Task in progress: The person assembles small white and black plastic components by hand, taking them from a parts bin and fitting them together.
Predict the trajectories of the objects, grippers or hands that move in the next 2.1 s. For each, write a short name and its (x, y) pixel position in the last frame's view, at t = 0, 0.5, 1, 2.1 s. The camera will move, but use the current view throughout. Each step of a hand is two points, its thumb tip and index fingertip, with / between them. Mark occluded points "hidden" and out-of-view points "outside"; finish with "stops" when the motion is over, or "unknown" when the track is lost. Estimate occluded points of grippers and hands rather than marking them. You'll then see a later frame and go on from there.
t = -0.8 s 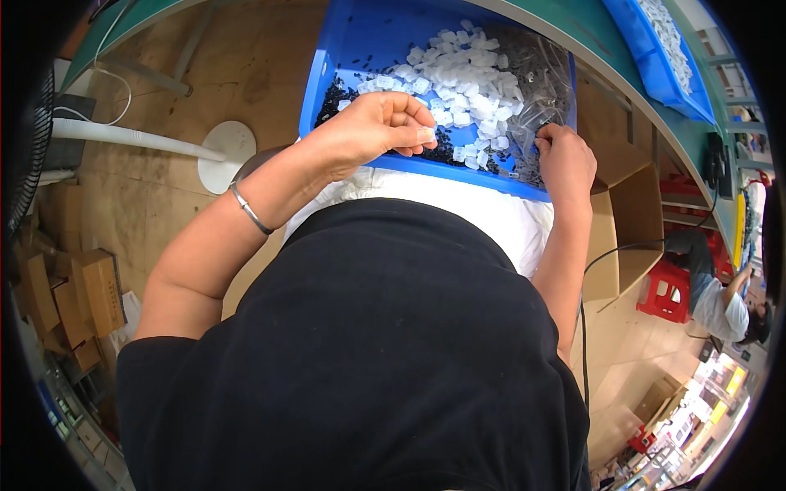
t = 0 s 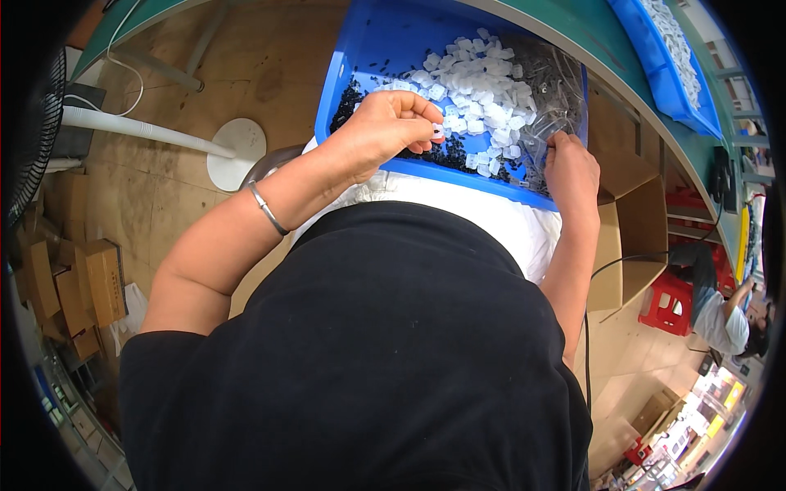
tiny metal part: hidden (550, 128) (471, 131) hidden
right hand: (557, 149)/(556, 145) (553, 132)/(552, 124) (484, 130)/(479, 125) (458, 133)/(459, 133)

